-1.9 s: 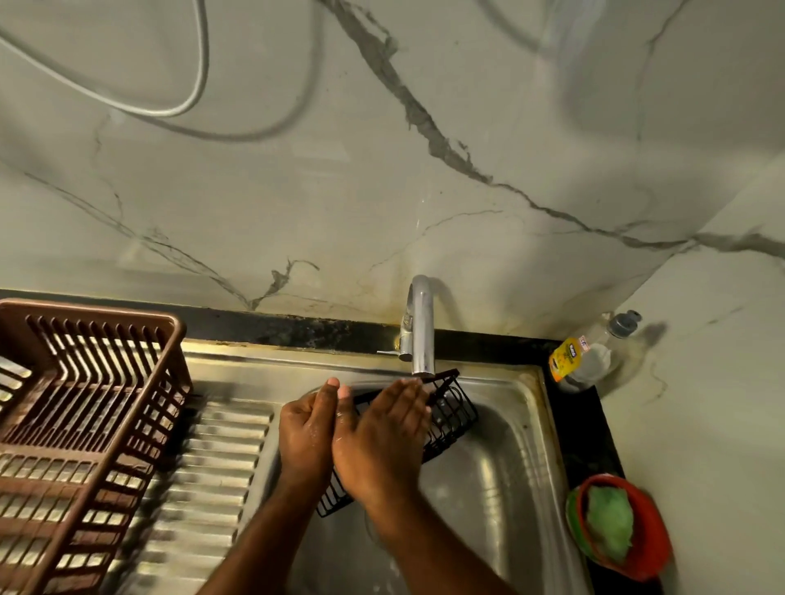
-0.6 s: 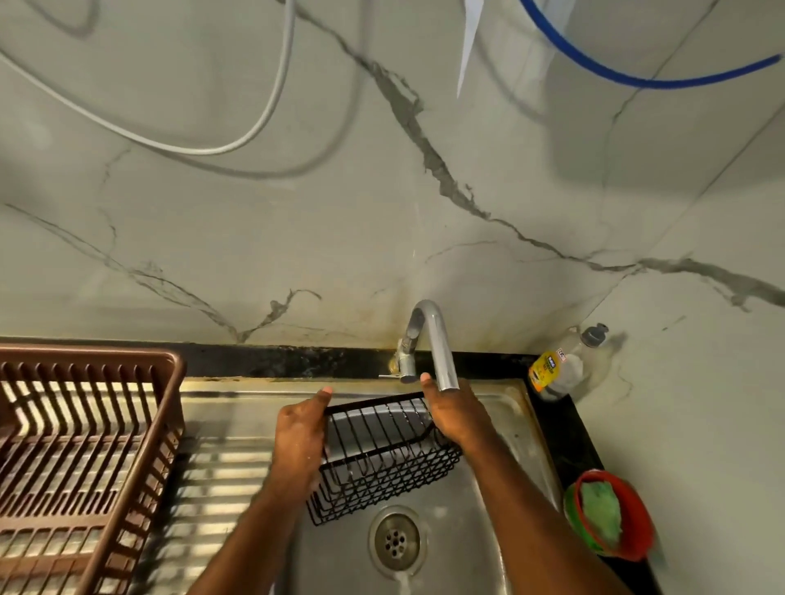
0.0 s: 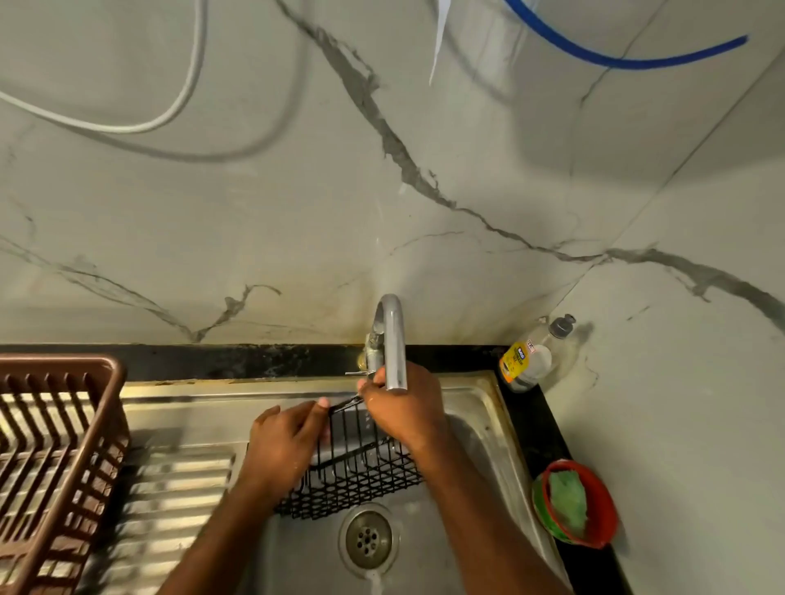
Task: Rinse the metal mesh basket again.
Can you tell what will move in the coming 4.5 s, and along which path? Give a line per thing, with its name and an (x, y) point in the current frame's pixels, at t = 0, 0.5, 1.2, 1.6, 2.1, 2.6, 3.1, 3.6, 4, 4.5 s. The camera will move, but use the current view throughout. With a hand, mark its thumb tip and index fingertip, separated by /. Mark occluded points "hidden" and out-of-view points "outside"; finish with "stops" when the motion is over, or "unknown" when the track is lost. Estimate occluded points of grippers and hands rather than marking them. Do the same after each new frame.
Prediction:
black wire mesh basket: (350, 460) (350, 457) (355, 464) (351, 454) (366, 461) (362, 457) (381, 454) (372, 451) (384, 448) (352, 458)
left hand: (326, 398)/(330, 433) (307, 396)/(329, 413) (318, 404)/(337, 428) (287, 415)/(317, 427) (325, 381)/(330, 419) (312, 395)/(308, 431) (303, 402)/(329, 426) (317, 399)/(307, 446) (322, 399)/(341, 434) (272, 404)/(296, 434)
right hand: (361, 382)/(372, 387) (370, 361)/(381, 371) (372, 383)/(401, 370) (392, 374)/(374, 381) (343, 366)/(343, 388) (404, 386)/(433, 379) (319, 388)/(384, 372) (384, 380)/(433, 371) (331, 391)/(382, 377) (413, 370)/(409, 397)

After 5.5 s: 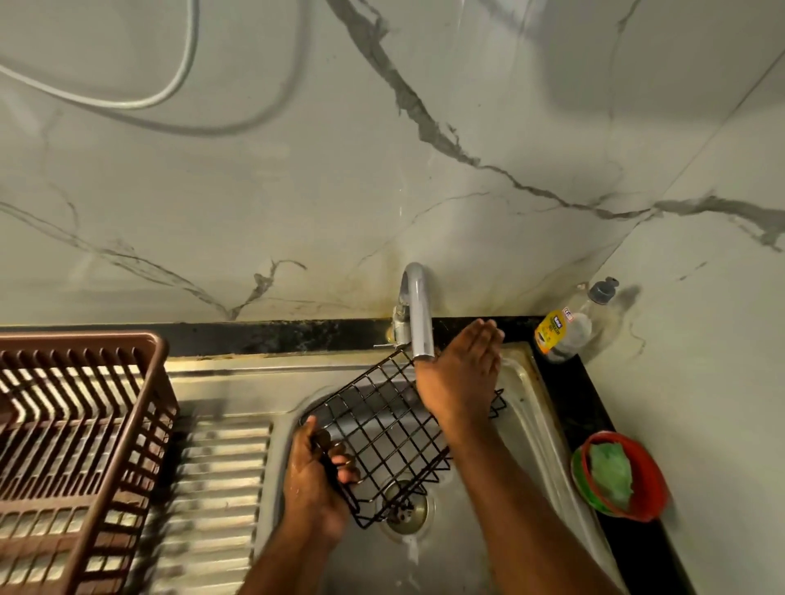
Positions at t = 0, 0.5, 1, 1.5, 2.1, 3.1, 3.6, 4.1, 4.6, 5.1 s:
black wire mesh basket: (395, 427) (395, 398) (405, 404) (395, 400) (382, 402) (414, 430) (406, 424) (437, 391) (418, 390) (435, 393)
left hand: (316, 418)/(326, 444) (325, 412)/(360, 400) (294, 428)/(331, 422) (319, 413)/(331, 421) (305, 420)/(309, 435) (333, 397)/(347, 393) (335, 433)/(348, 412) (355, 412)/(341, 390) (345, 416)/(350, 374) (359, 414)/(352, 377)
right hand: (424, 346)/(485, 320) (337, 378)/(403, 347) (299, 400)/(361, 360) (342, 397)/(414, 363) (334, 423)/(410, 388) (494, 419)/(482, 391) (499, 432)/(497, 375) (365, 438)/(398, 405) (429, 422)/(447, 387) (377, 506)/(345, 430)

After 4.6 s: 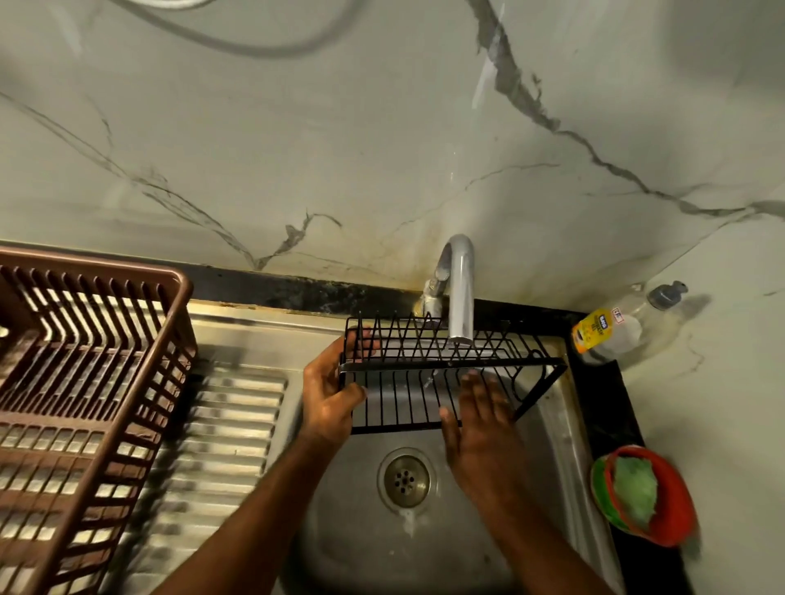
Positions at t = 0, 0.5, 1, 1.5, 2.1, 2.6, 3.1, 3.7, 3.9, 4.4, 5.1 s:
black wire mesh basket: (444, 372) (461, 378) (460, 387) (427, 382) (420, 398) (423, 389) (454, 388) (457, 391) (444, 383) (443, 384) (459, 400)
left hand: (365, 387)/(374, 344) (379, 387)/(375, 347) (390, 400)/(397, 352) (356, 383)/(372, 353) (440, 363)/(412, 279) (393, 408)/(388, 375) (411, 403)/(411, 371) (410, 403)/(417, 371) (400, 397)/(409, 362) (397, 398)/(406, 365) (409, 414)/(415, 366)
right hand: (449, 406)/(473, 372) (384, 480)/(361, 399) (415, 450)/(460, 390) (463, 461)/(445, 392) (491, 419)/(482, 388) (453, 429)/(448, 414) (418, 469)/(436, 398) (367, 535)/(379, 450) (418, 480)/(395, 412) (366, 526)/(368, 444) (490, 439)/(529, 432)

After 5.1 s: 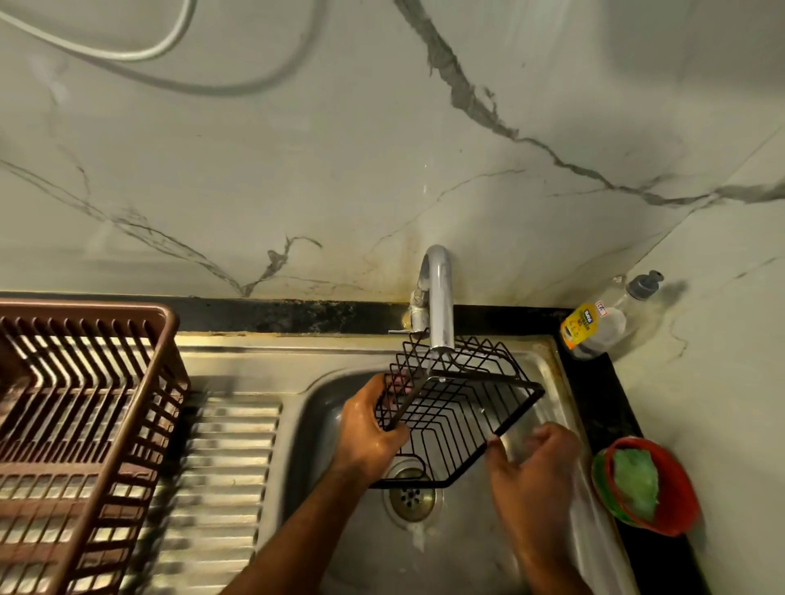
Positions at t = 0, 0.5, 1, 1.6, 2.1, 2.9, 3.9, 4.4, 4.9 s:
black wire mesh basket: (451, 409) (455, 408) (456, 404) (468, 402) (435, 401) (444, 398) (435, 396) (411, 410) (428, 398)
left hand: (403, 427)/(406, 378) (414, 441)/(374, 348) (378, 407)/(376, 355) (381, 407)/(385, 345) (361, 415)/(366, 352) (367, 408)/(370, 343) (356, 399)/(359, 332) (406, 371)/(380, 295) (401, 431)/(366, 369)
right hand: (486, 444)/(524, 433) (471, 444)/(481, 407) (450, 449)/(446, 445) (390, 436)/(434, 409) (487, 471)/(470, 399) (470, 459)/(492, 398) (468, 462)/(475, 413) (470, 447)/(467, 427) (402, 466)/(408, 445)

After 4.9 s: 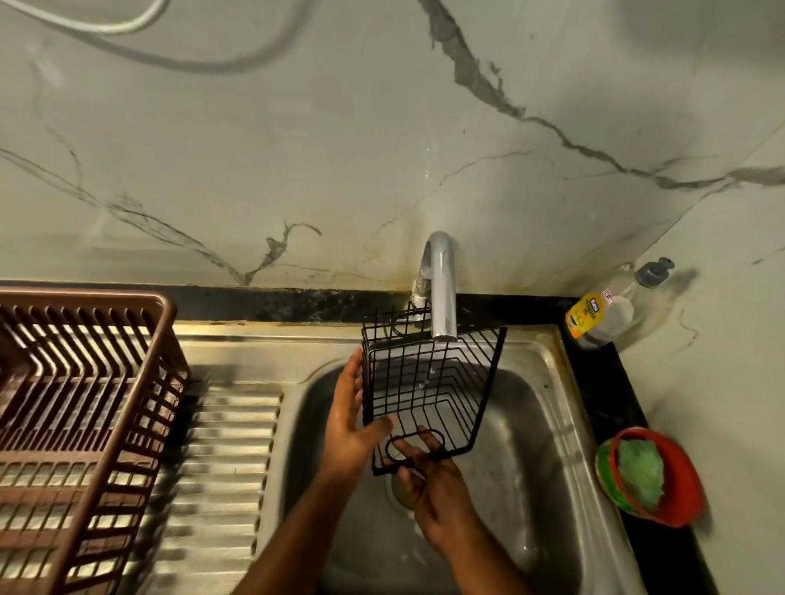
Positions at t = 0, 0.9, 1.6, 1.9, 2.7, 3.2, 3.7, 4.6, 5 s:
black wire mesh basket: (429, 388) (445, 391) (420, 370) (430, 386) (444, 417) (454, 456) (433, 442) (424, 423) (434, 440)
left hand: (402, 420)/(367, 358) (392, 398)/(400, 362) (392, 399)/(385, 360) (391, 402)/(383, 356) (403, 378)/(414, 385) (418, 402)/(423, 411) (397, 399)/(403, 408) (389, 409)/(394, 393) (396, 416)/(403, 409)
right hand: (404, 455)/(410, 435) (418, 484)/(390, 421) (433, 456)/(443, 391) (399, 520)/(371, 446) (425, 344)/(406, 335) (429, 373)/(411, 371) (424, 472)/(396, 481) (421, 389)/(415, 369) (379, 397)/(406, 354)

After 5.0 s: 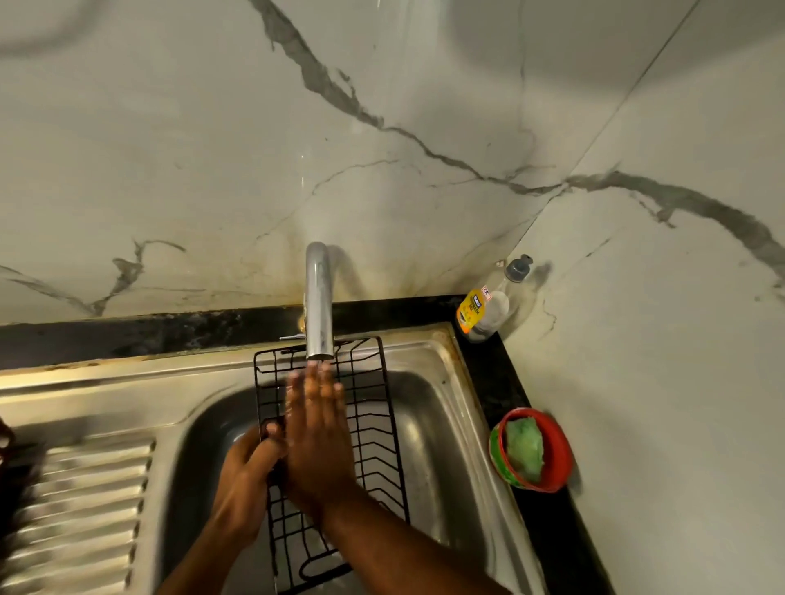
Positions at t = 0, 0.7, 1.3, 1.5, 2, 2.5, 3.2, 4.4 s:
black wire mesh basket: (331, 460) (315, 450) (326, 450) (322, 448) (317, 442) (316, 448) (313, 421) (334, 480)
left hand: (286, 444)/(298, 433) (273, 443)/(285, 420) (279, 437)/(290, 416) (280, 432)/(292, 413) (274, 432)/(289, 421) (268, 435)/(283, 423) (265, 412)/(281, 395) (343, 387)/(305, 341)
right hand: (269, 424)/(297, 373) (293, 398)/(295, 358) (311, 393)/(332, 356) (264, 428)/(262, 381) (272, 428)/(273, 377) (313, 405)/(292, 387) (301, 393)/(283, 393) (351, 422)/(315, 433)

